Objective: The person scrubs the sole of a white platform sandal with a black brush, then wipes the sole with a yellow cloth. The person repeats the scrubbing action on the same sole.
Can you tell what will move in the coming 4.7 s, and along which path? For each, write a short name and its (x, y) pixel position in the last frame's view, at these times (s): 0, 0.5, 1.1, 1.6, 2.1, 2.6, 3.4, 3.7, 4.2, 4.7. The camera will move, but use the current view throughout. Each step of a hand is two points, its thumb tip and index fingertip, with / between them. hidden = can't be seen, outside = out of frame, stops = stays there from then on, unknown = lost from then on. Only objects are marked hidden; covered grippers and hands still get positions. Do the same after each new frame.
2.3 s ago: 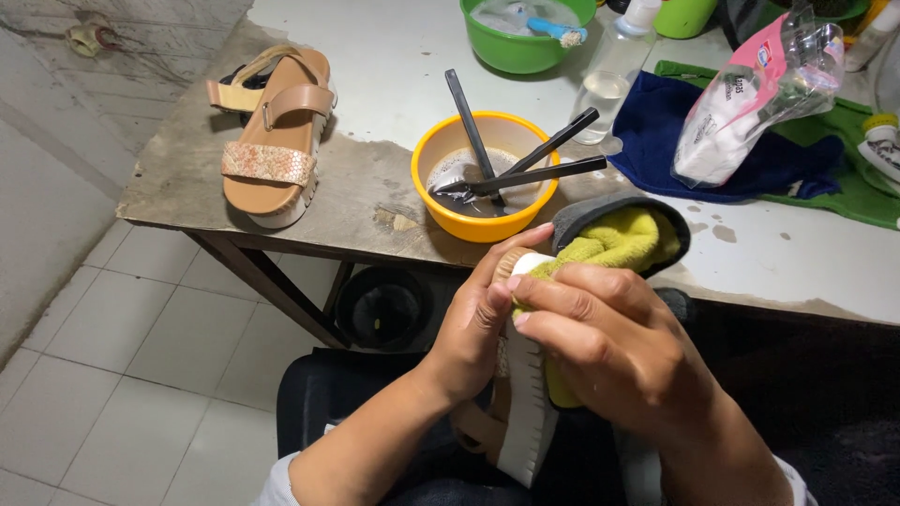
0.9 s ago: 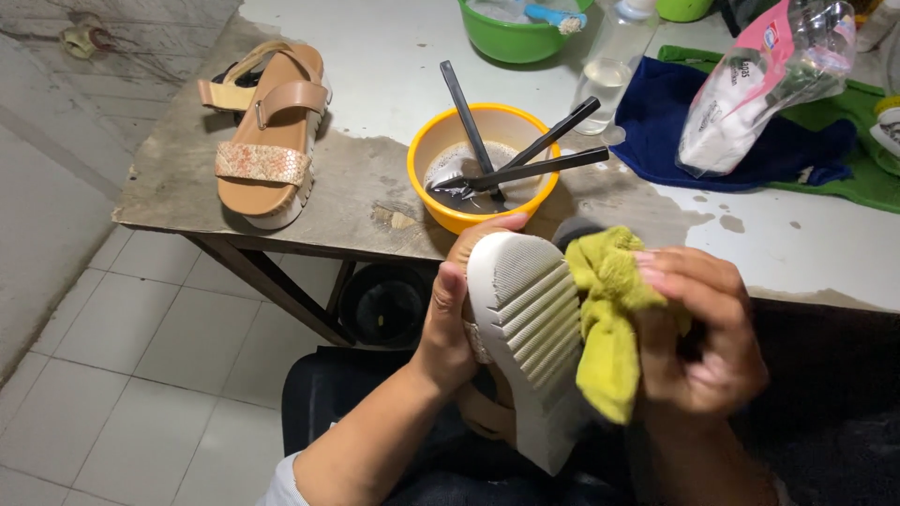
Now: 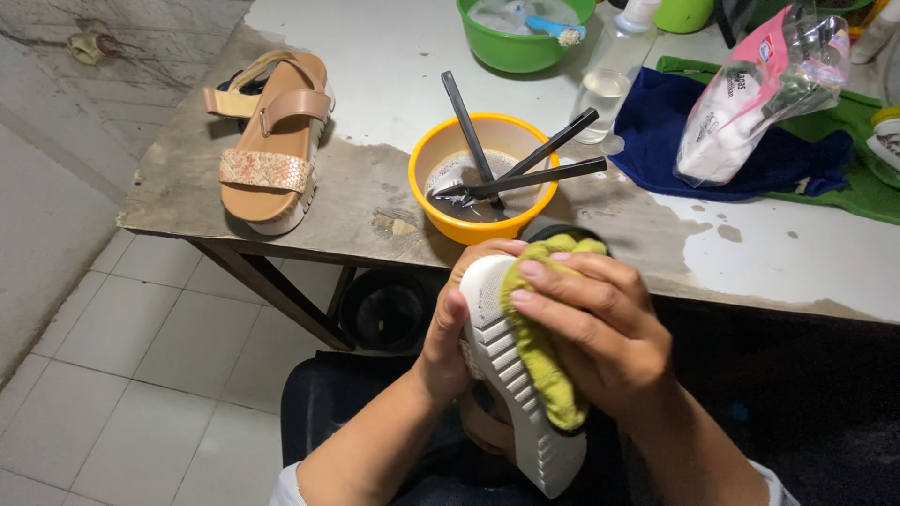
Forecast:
tan platform sandal with white sole: (517, 372) (507, 380) (520, 362) (512, 370) (520, 365) (521, 366) (511, 364) (522, 364) (539, 347) (527, 342)
yellow cloth with grey backing: (546, 320) (576, 289) (576, 324) (563, 314) (566, 338) (574, 338) (565, 316) (573, 335) (648, 208) (578, 236)
black brush: (527, 179) (527, 179) (527, 179) (527, 179) (527, 179) (527, 179) (527, 179) (527, 179) (527, 179) (478, 200)
left hand: (455, 299)/(516, 256) (444, 299)/(509, 252) (431, 294)/(499, 249) (459, 318)/(518, 262) (455, 309)/(512, 258) (451, 312)/(513, 256) (460, 309)/(526, 252) (457, 312)/(522, 253) (443, 300)/(508, 231) (412, 328)/(470, 246)
right hand: (537, 318)/(519, 297) (496, 378)/(479, 338) (568, 322)/(551, 283) (531, 355)/(507, 337) (561, 332)/(545, 306) (572, 326)/(558, 298) (538, 360)/(521, 339) (562, 334)/(549, 315) (659, 181)/(640, 155) (500, 207)/(499, 189)

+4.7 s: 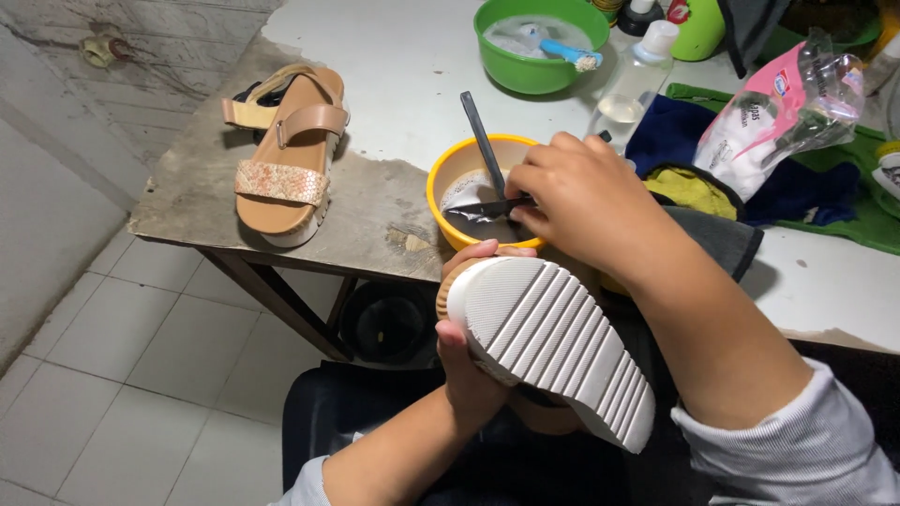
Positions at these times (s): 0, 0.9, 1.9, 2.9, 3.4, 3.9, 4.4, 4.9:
tan platform sandal with white sole: (551, 349) (533, 332) (510, 329) (486, 362) (494, 405) (483, 419) (491, 423) (486, 412)
black brush: (503, 208) (556, 202) (576, 187) (545, 354) (576, 347) (536, 397) (560, 376) (521, 399)
left hand: (440, 331)/(493, 253) (419, 319)/(470, 248) (372, 290)/(435, 230) (418, 324)/(450, 290) (425, 372)/(449, 334) (391, 385)/(447, 355) (428, 394)/(445, 356) (438, 389)/(454, 353)
right hand: (517, 216)/(516, 198) (575, 210)/(559, 193) (599, 194)/(590, 180) (489, 368)/(506, 359) (549, 340)/(560, 337) (512, 411)/(524, 399) (534, 375)/(542, 371) (488, 429)/(494, 415)

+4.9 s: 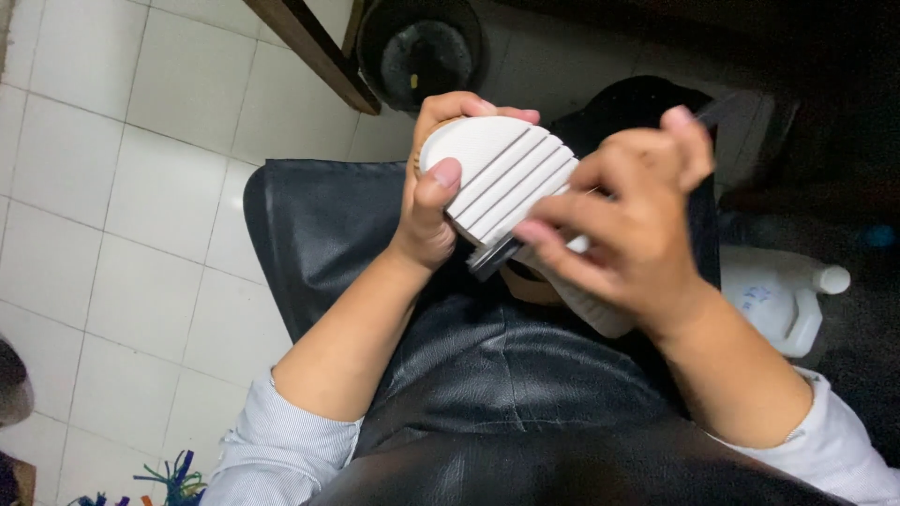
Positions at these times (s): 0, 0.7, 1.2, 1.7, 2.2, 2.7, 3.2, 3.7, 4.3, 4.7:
black brush: (584, 197) (595, 184) (636, 133) (593, 179) (659, 131) (588, 182) (635, 130) (589, 182) (587, 179) (620, 168)
right hand: (522, 229)/(533, 212) (539, 209)/(560, 194) (633, 116)/(658, 116) (523, 208)/(542, 191) (625, 122)/(647, 128) (524, 207)/(538, 193) (635, 113)/(661, 114) (515, 216)/(534, 201) (524, 207)/(537, 193) (552, 179)/(567, 170)

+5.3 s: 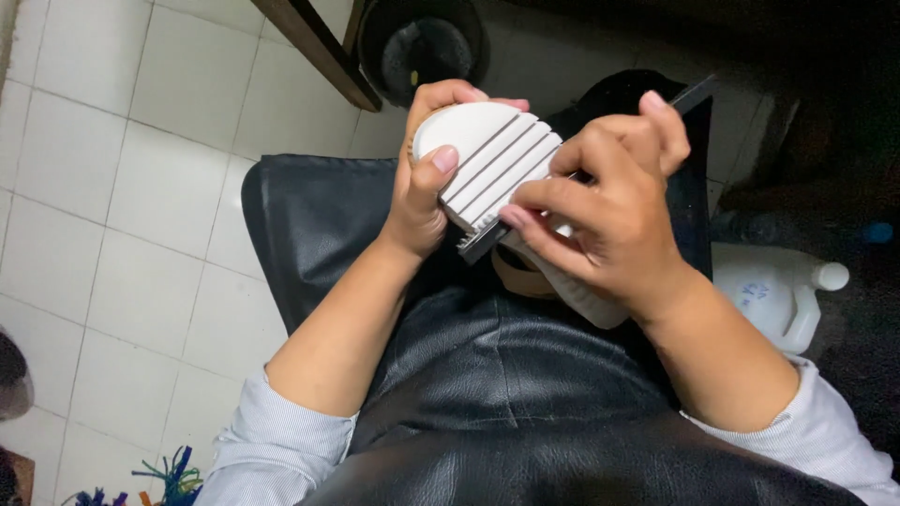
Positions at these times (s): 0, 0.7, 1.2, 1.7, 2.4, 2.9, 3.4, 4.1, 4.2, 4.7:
tan platform sandal with white sole: (513, 195) (513, 198) (526, 210) (520, 200) (530, 213) (528, 213) (529, 213) (528, 215) (525, 215) (512, 196)
black brush: (579, 174) (581, 169) (637, 140) (586, 169) (613, 157) (619, 159) (617, 159) (632, 149) (630, 147) (589, 164)
right hand: (506, 207)/(521, 203) (519, 195)/(532, 183) (591, 130)/(607, 128) (525, 197)/(539, 181) (559, 166)/(573, 154) (564, 162)/(578, 158) (559, 162)/(570, 153) (574, 144)/(587, 139) (575, 145)/(593, 141) (503, 200)/(521, 191)

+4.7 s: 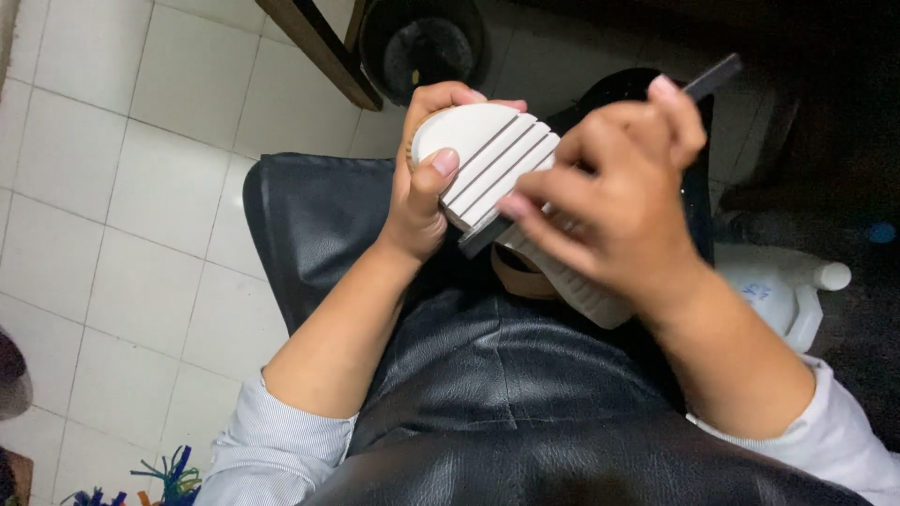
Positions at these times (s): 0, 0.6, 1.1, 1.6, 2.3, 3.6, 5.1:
tan platform sandal with white sole: (513, 194) (527, 209) (520, 204) (523, 208) (526, 207) (511, 189) (519, 203)
black brush: (591, 162) (652, 129) (592, 167) (640, 117) (649, 119) (588, 167) (603, 162)
right hand: (504, 198)/(522, 189) (586, 130)/(609, 124) (527, 190)/(546, 173) (609, 103)/(634, 102) (610, 109)/(627, 105) (508, 191)/(530, 188) (531, 183)/(551, 174)

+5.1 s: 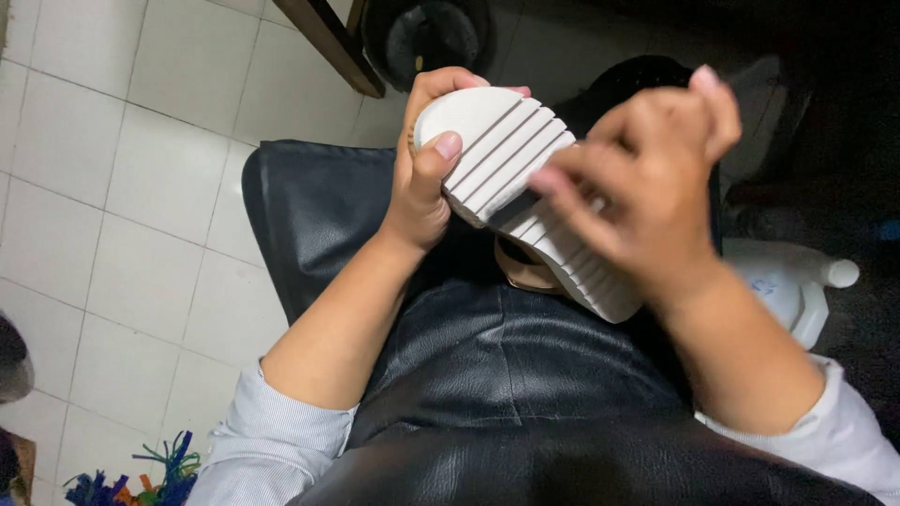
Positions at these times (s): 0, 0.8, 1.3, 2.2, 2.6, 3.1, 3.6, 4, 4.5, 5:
black brush: (612, 152) (656, 116) (634, 152) (643, 151) (623, 162) (634, 149) (670, 126) (667, 133) (634, 152) (665, 139)
right hand: (537, 173)/(557, 163) (600, 102)/(622, 102) (567, 161)/(591, 153) (575, 157)/(596, 152) (562, 169)/(574, 164) (573, 152)/(586, 148) (599, 125)/(628, 120) (603, 135)/(622, 129) (569, 162)/(583, 158) (603, 135)/(626, 131)

